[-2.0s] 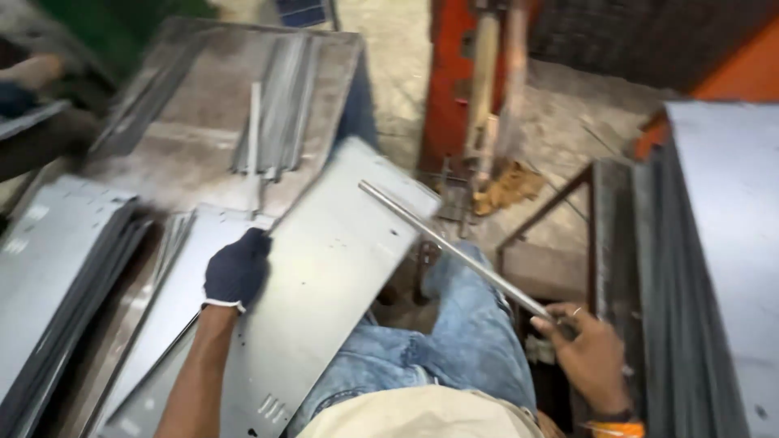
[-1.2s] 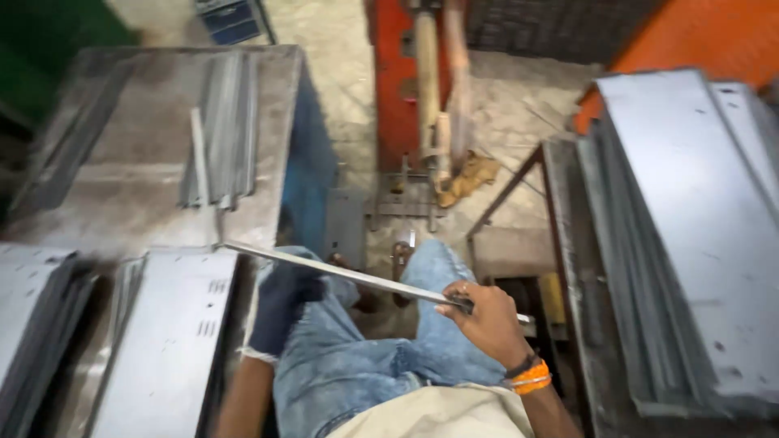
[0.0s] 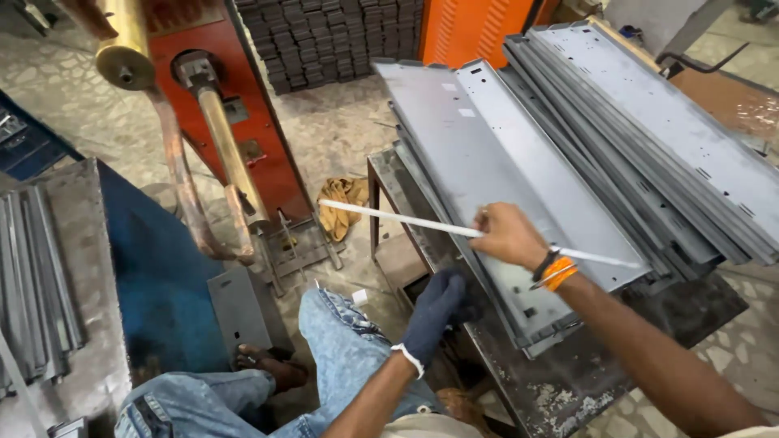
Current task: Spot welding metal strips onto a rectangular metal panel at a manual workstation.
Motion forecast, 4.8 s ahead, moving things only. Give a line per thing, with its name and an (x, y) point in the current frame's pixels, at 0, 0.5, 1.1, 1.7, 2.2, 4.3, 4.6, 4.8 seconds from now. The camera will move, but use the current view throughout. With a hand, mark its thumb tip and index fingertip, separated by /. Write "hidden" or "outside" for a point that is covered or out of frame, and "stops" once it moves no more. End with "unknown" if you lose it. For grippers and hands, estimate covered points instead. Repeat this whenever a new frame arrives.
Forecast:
long metal spacer bar: (481, 235) (516, 179) (331, 186) (363, 199) (235, 186) hidden (297, 158) (287, 164)
perforated gray metal panel: (487, 195) (422, 236) (57, 389) (90, 341) (131, 307) hidden (260, 223) (237, 239)
thin metal strip: (15, 371) (15, 371) (15, 371) (15, 371) (15, 371) outside outside outside
left hand: (464, 282)/(470, 273) (406, 301)/(406, 273) (246, 437)/(242, 391) (69, 369)/outside (76, 312)/(38, 262) (20, 358)/(30, 368) (23, 346)/(46, 342) (27, 354)/(42, 338)
right hand: (474, 241)/(480, 232) (529, 211)/(516, 217) (355, 273)/(349, 262) (355, 208)/(351, 200) (230, 198)/(252, 159) unknown

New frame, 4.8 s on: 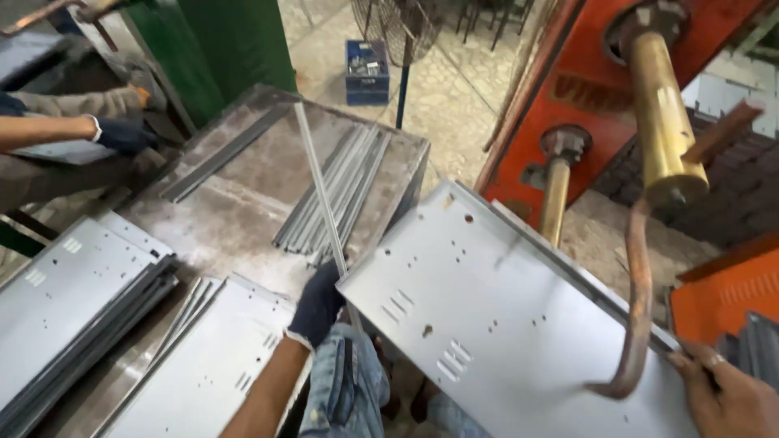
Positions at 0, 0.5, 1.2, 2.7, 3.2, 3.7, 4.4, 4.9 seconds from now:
long metal spacer bar: (609, 296) (643, 329) (619, 318) (616, 324) (630, 325) (625, 321) (626, 322) (614, 322)
perforated gray metal panel: (548, 341) (563, 371) (564, 400) (589, 418) (593, 424) (575, 412) (586, 418) (560, 399)
thin metal strip: (326, 213) (163, 202) (452, 290) (658, 346) (668, 345) (648, 333) (655, 338) (648, 332)
left hand: (330, 258)/(342, 254) (176, 205)/(191, 197) (489, 287)/(487, 288) (423, 245)/(429, 239) (480, 261)/(490, 245) (432, 242)/(437, 230) (439, 254)/(465, 218) (434, 250)/(438, 238)
right hand: (680, 359)/(688, 354) (664, 342)/(666, 331) (646, 339)/(642, 323) (658, 346)/(646, 321) (649, 343)/(641, 318) (647, 337)/(647, 317) (645, 332)/(641, 315) (713, 359)/(703, 345)

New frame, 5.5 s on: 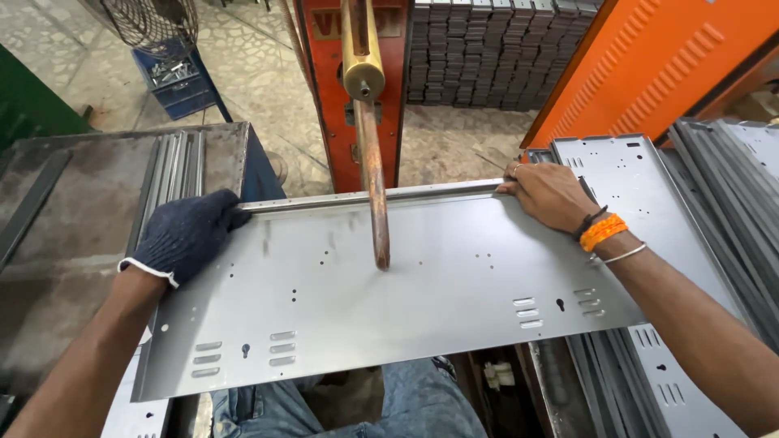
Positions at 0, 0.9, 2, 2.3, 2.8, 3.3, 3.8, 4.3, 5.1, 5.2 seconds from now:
long metal spacer bar: (408, 197) (409, 260) (496, 242) (536, 245) (529, 249) (384, 245) (311, 263) (306, 265) (235, 271) (249, 279)
perforated gray metal panel: (389, 280) (395, 353) (498, 331) (534, 327) (531, 334) (355, 333) (270, 369) (267, 371) (198, 373) (214, 383)
thin metal strip: (408, 190) (409, 254) (496, 236) (536, 239) (529, 244) (384, 240) (311, 257) (304, 259) (231, 266) (247, 274)
left hand: (236, 216)/(233, 211) (236, 281)/(227, 273) (335, 259)/(329, 244) (327, 225)/(328, 182) (310, 227)/(329, 179) (332, 268)/(321, 232) (301, 272)/(274, 276) (289, 270)/(267, 272) (222, 285)/(200, 288) (227, 288)/(204, 290)
right hand: (507, 183)/(518, 186) (515, 244)/(528, 244) (581, 246)/(610, 235) (615, 243)/(650, 241) (618, 246)/(647, 239) (458, 250)/(504, 257) (414, 259)/(428, 251) (408, 258)/(420, 247) (432, 259)/(427, 257) (432, 258)/(432, 256)

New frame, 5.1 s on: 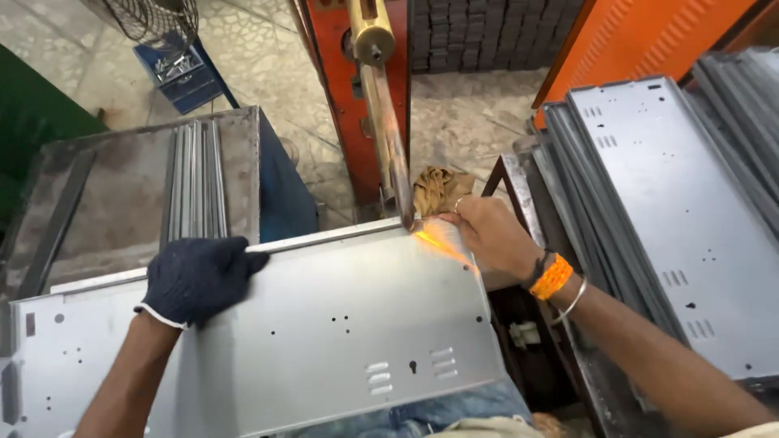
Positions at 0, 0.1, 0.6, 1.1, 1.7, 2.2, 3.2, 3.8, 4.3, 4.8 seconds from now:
long metal spacer bar: (274, 249) (288, 257) (381, 308) (378, 302) (380, 299) (380, 297) (359, 313) (407, 330) (454, 340) (682, 298)
perforated gray metal panel: (256, 341) (271, 350) (356, 390) (366, 377) (361, 379) (352, 377) outside (222, 328) stops
thin metal strip: (270, 245) (286, 252) (378, 305) (375, 299) (375, 296) (369, 294) hidden hidden hidden hidden
left hand: (263, 265)/(243, 269) (268, 267)/(247, 271) (373, 317)/(350, 320) (369, 331)/(349, 314) (363, 323)/(344, 304) (361, 320)/(339, 303) outside (347, 293)/(363, 296) (402, 310)/(416, 310) (474, 307)/(486, 306)
right hand: (461, 224)/(456, 222) (461, 223)/(460, 222) (520, 295)/(521, 272) (409, 319)/(410, 292) (403, 314)/(407, 288) (425, 288)/(418, 281) (404, 342)/(414, 339) (429, 352)/(441, 356) (457, 364)/(465, 338) (634, 290)/(669, 289)

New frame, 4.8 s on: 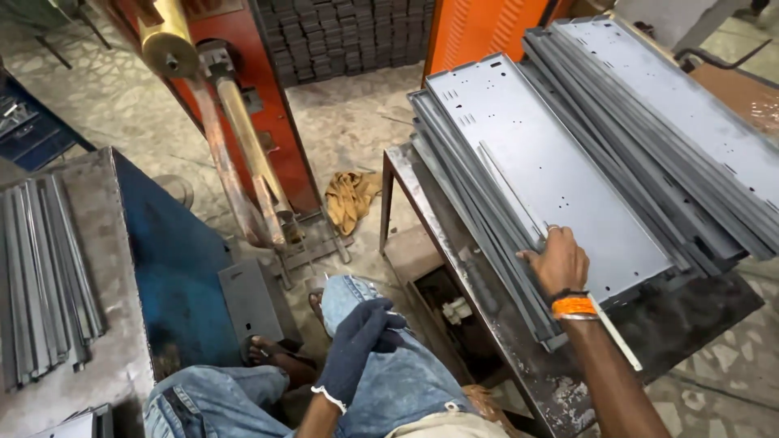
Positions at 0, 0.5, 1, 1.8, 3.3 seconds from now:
long metal spacer bar: (557, 249) (524, 219) (560, 189) (401, 185) (254, 180)
perforated gray metal panel: (542, 176) (523, 177) (476, 198) (299, 279) (279, 262)
left hand: (376, 310)/(391, 304) (446, 281)/(459, 281) (459, 254)/(455, 242) (286, 412)/(280, 377) (240, 338)/(256, 319)
right hand: (520, 251)/(547, 243) (513, 236)/(530, 237) (563, 223)/(570, 223) (391, 281)/(388, 254) (270, 170)/(287, 145)

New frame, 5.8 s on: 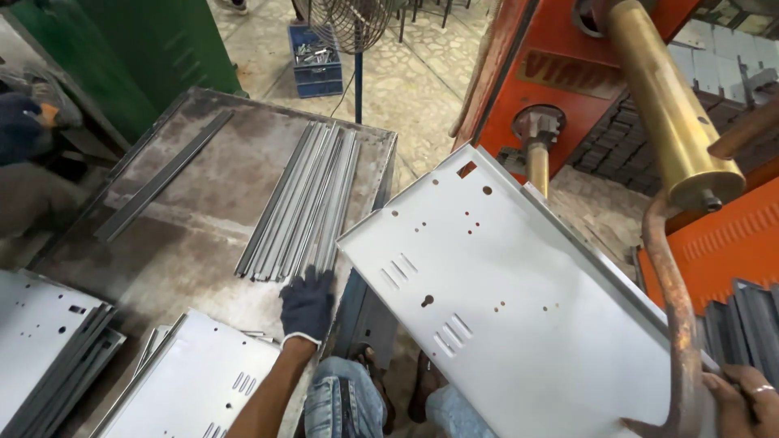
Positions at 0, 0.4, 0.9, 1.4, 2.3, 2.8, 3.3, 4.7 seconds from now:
long metal spacer bar: (633, 290) (627, 292) (630, 292) (630, 296) (659, 330) (669, 353) (598, 307) (587, 301)
perforated gray metal panel: (554, 328) (550, 331) (553, 331) (550, 332) (562, 354) (563, 398) (538, 387) (569, 417)
thin metal strip: (341, 207) (341, 207) (340, 210) (338, 214) (334, 218) (318, 226) (335, 298) (587, 297)
left hand: (321, 295)/(324, 273) (334, 299)/(325, 273) (321, 275)/(323, 275) (316, 273)/(316, 275) (312, 289)/(314, 293) (275, 293)/(286, 288) (172, 320)/(187, 298) (382, 281)/(381, 265)
right hand: (747, 377)/(752, 388) (699, 379)/(707, 384) (702, 380)/(707, 385) (702, 380)/(705, 382) (695, 375)/(707, 369) (678, 364)/(675, 349) (627, 318)/(621, 311) (630, 318)/(621, 301)

